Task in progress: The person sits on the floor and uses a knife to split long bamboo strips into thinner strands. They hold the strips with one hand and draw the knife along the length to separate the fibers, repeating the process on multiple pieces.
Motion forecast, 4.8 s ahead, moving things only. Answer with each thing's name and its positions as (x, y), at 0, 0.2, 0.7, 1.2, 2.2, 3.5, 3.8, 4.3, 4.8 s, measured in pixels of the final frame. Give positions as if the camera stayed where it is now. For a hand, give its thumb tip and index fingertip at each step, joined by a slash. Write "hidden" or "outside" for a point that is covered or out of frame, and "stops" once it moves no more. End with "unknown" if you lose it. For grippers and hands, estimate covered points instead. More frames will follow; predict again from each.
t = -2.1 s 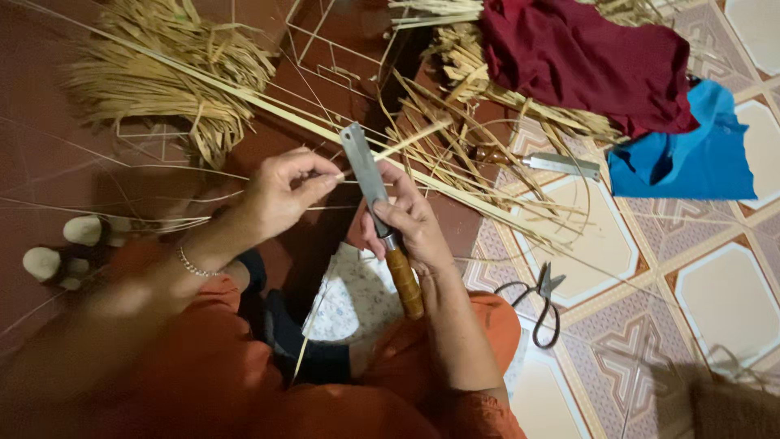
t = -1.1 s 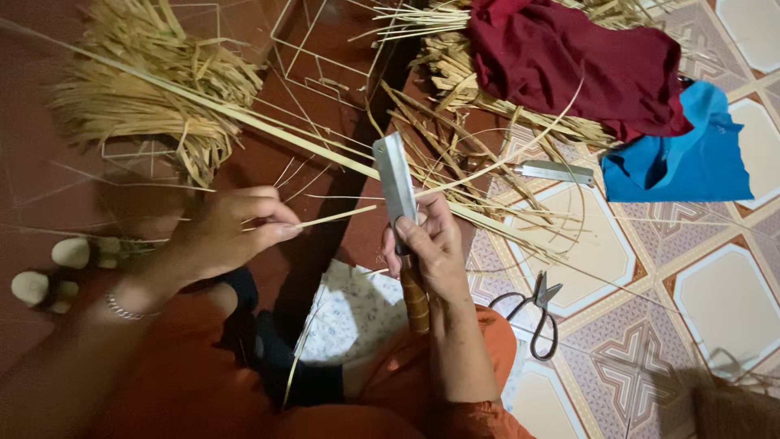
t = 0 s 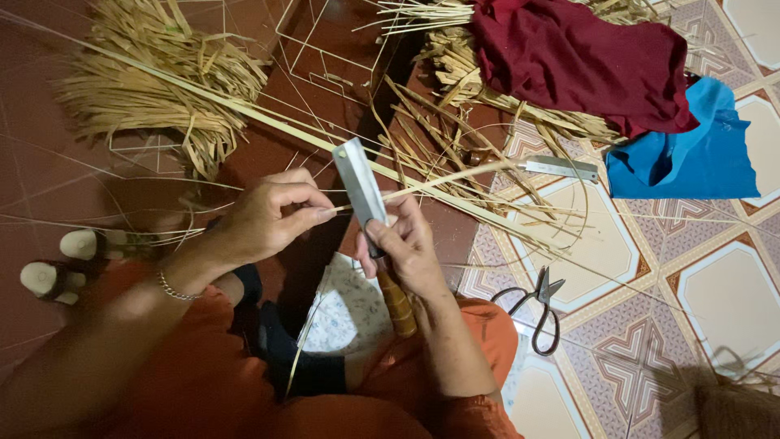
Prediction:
knife with wide blade and wooden handle: (377, 237) (389, 232) (426, 222) (409, 222) (507, 212) (396, 226) (373, 239) (424, 222) (483, 214)
thin pale bamboo strip: (390, 196) (402, 191) (404, 188) (390, 192) (339, 132) (406, 152) (384, 187) (402, 184) (385, 173)
left hand: (330, 216)/(327, 215) (318, 214)/(318, 214) (283, 207)/(283, 208) (301, 222)/(309, 210) (272, 170)/(273, 174) (344, 187)/(350, 187) (346, 204)/(349, 207) (325, 201)/(326, 201) (293, 185)/(296, 190)
right hand: (370, 221)/(373, 203) (388, 216)/(392, 200) (428, 202)/(435, 191) (405, 204)/(416, 193) (512, 184)/(517, 175) (391, 202)/(391, 174) (365, 218)/(367, 201) (422, 200)/(428, 185) (485, 188)/(488, 162)

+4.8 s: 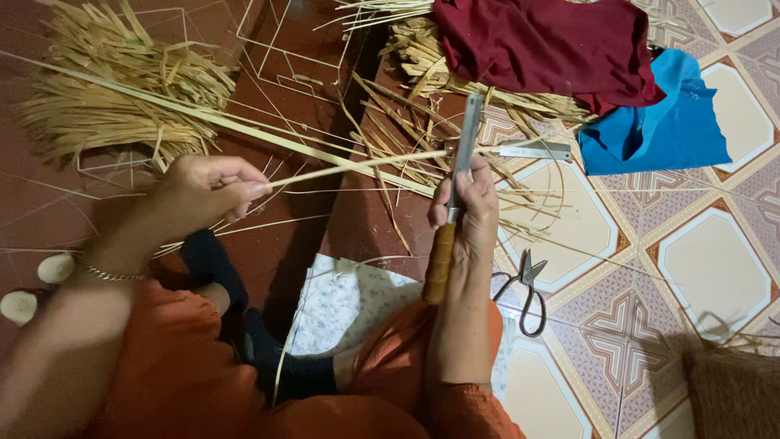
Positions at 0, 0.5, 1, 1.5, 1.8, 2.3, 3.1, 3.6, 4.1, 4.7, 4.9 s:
knife with wide blade and wooden handle: (455, 199) (394, 209) (401, 206) (351, 228) (385, 213) (409, 202) (374, 215) (415, 200) (357, 221) (422, 198) (439, 194)
thin pale bamboo strip: (353, 166) (402, 160) (420, 125) (409, 155) (404, 163) (379, 173) (347, 184) (345, 171) (326, 187) (298, 171) (261, 165)
left hand: (262, 186)/(266, 191) (297, 184)/(310, 183) (296, 196)/(304, 199) (307, 208)/(311, 213) (287, 210)/(293, 213) (257, 207)/(265, 204) (280, 206)/(286, 207) (232, 190)/(231, 199) (292, 198)/(295, 202) (203, 180)/(201, 193) (178, 172)/(177, 183)
right hand: (454, 173)/(456, 147) (388, 189)/(390, 155) (391, 188)/(391, 152) (344, 209)/(346, 195) (380, 192)/(385, 179) (406, 179)/(412, 168) (369, 194)/(372, 180) (413, 175)/(419, 164) (350, 196)/(352, 184) (425, 173)/(429, 162) (441, 171)/(449, 157)

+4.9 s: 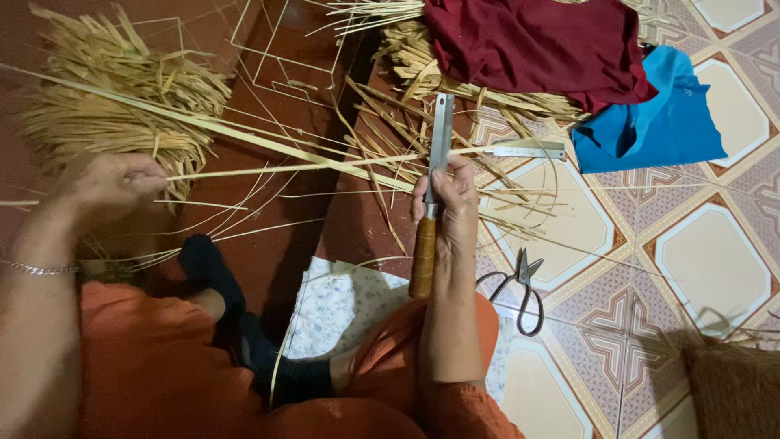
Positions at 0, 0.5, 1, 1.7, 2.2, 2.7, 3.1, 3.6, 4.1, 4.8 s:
knife with wide blade and wooden handle: (433, 195) (348, 225) (442, 193) (354, 224) (348, 230) (377, 215) (402, 210) (425, 204) (446, 198) (365, 219)
thin pale bamboo strip: (256, 171) (301, 195) (261, 168) (358, 181) (361, 188) (345, 193) (338, 192) (315, 193) (294, 189) (365, 168)
left hand: (175, 179)/(174, 190) (277, 207)/(279, 199) (226, 179)/(228, 183) (319, 190)/(319, 192) (320, 202)/(319, 206) (310, 203)/(310, 205) (288, 202)/(288, 205) (247, 206)/(250, 209) (230, 198)/(228, 212) (320, 183)/(323, 183)
right hand: (434, 172)/(442, 158) (344, 199)/(347, 185) (448, 165)/(452, 155) (350, 204)/(347, 179) (345, 209)/(340, 198) (377, 197)/(374, 190) (401, 190)/(401, 187) (428, 183)/(428, 181) (454, 175)/(455, 178) (362, 196)/(356, 174)

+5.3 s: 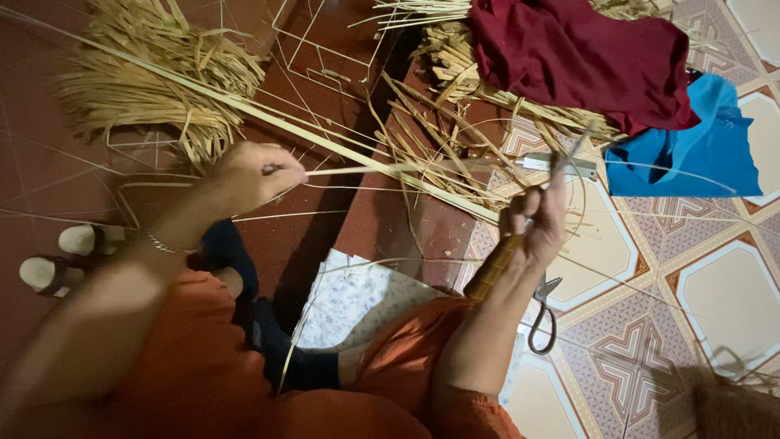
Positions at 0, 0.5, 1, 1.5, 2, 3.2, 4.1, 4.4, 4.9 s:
knife with wide blade and wooden handle: (529, 215) (373, 227) (375, 226) (403, 215) (432, 209) (476, 207) (396, 218) (518, 211) (432, 208)
thin pale bamboo strip: (347, 171) (393, 178) (395, 184) (418, 179) (413, 183) (427, 179) (456, 151) (466, 169) (478, 139)
left hand: (302, 179)/(301, 180) (351, 196)/(355, 194) (348, 203)/(344, 203) (330, 205)/(332, 204) (293, 207)/(287, 211) (189, 186)/(210, 178) (328, 189)/(335, 193) (296, 192)/(297, 204) (321, 175)/(321, 170)
right hand: (549, 185)/(551, 153) (367, 201)/(365, 187) (374, 204)/(369, 196) (401, 196)/(400, 186) (434, 189)/(434, 184) (485, 187)/(488, 188) (397, 199)/(397, 171) (533, 182)/(540, 165) (432, 183)/(426, 159)

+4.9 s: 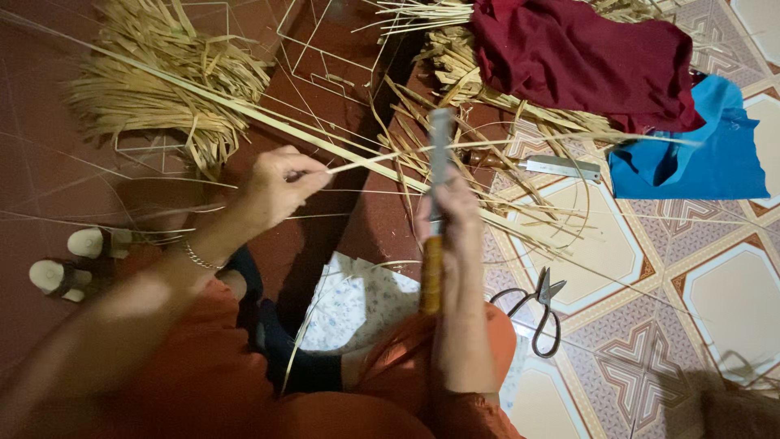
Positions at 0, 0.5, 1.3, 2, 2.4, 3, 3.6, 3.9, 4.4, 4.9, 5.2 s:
knife with wide blade and wooden handle: (436, 211) (366, 238) (402, 221) (435, 212) (445, 211) (476, 209) (421, 215) (391, 219) (485, 202) (369, 232) (390, 224)
thin pale bamboo strip: (481, 143) (471, 150) (473, 164) (478, 173) (468, 176) (443, 179) (411, 117) (442, 149) (481, 128) (471, 120) (477, 134)
left hand: (326, 178)/(326, 174) (345, 209)/(348, 212) (324, 216)/(326, 218) (288, 208)/(285, 213) (267, 196)/(260, 207) (224, 184)/(229, 188) (303, 180)/(306, 181) (341, 192)/(344, 196) (307, 185)/(311, 179) (342, 210)/(341, 208) (323, 217)/(332, 210)
right hand: (436, 187)/(430, 162) (361, 214)/(362, 204) (401, 199)/(403, 191) (439, 189)/(441, 185) (449, 185)/(450, 184) (483, 178)/(486, 182) (423, 187)/(415, 166) (388, 197)/(386, 176) (490, 185)/(493, 144) (367, 213)/(366, 192) (386, 205)/(388, 191)

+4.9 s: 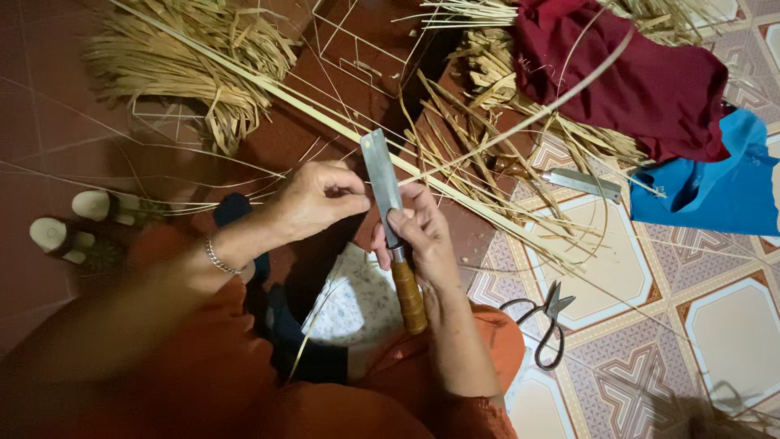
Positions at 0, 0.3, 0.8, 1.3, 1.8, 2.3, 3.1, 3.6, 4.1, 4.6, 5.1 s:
knife with wide blade and wooden handle: (394, 232) (415, 225) (373, 245) (395, 234) (420, 223) (461, 214) (402, 225) (463, 217) (370, 243) (410, 228) (447, 219)
thin pale bamboo strip: (512, 130) (517, 146) (510, 153) (498, 159) (453, 184) (428, 195) (430, 167) (437, 175) (433, 185) (441, 188) (419, 195)
left hand: (366, 206)/(365, 203) (348, 211)/(358, 205) (346, 220)/(351, 216) (345, 227)/(349, 224) (303, 229)/(309, 229) (264, 228)/(269, 232) (350, 193)/(355, 196) (329, 201)/(336, 203) (343, 217)/(337, 228) (327, 223)/(333, 233) (289, 219)/(295, 233)
right hand: (394, 213)/(394, 190) (414, 206)/(417, 192) (371, 228)/(368, 214) (393, 218)/(394, 206) (423, 206)/(425, 195) (467, 197)/(468, 193) (399, 205)/(389, 179) (462, 200)/(454, 157) (368, 227)/(365, 207) (415, 215)/(416, 198) (452, 204)/(456, 189)

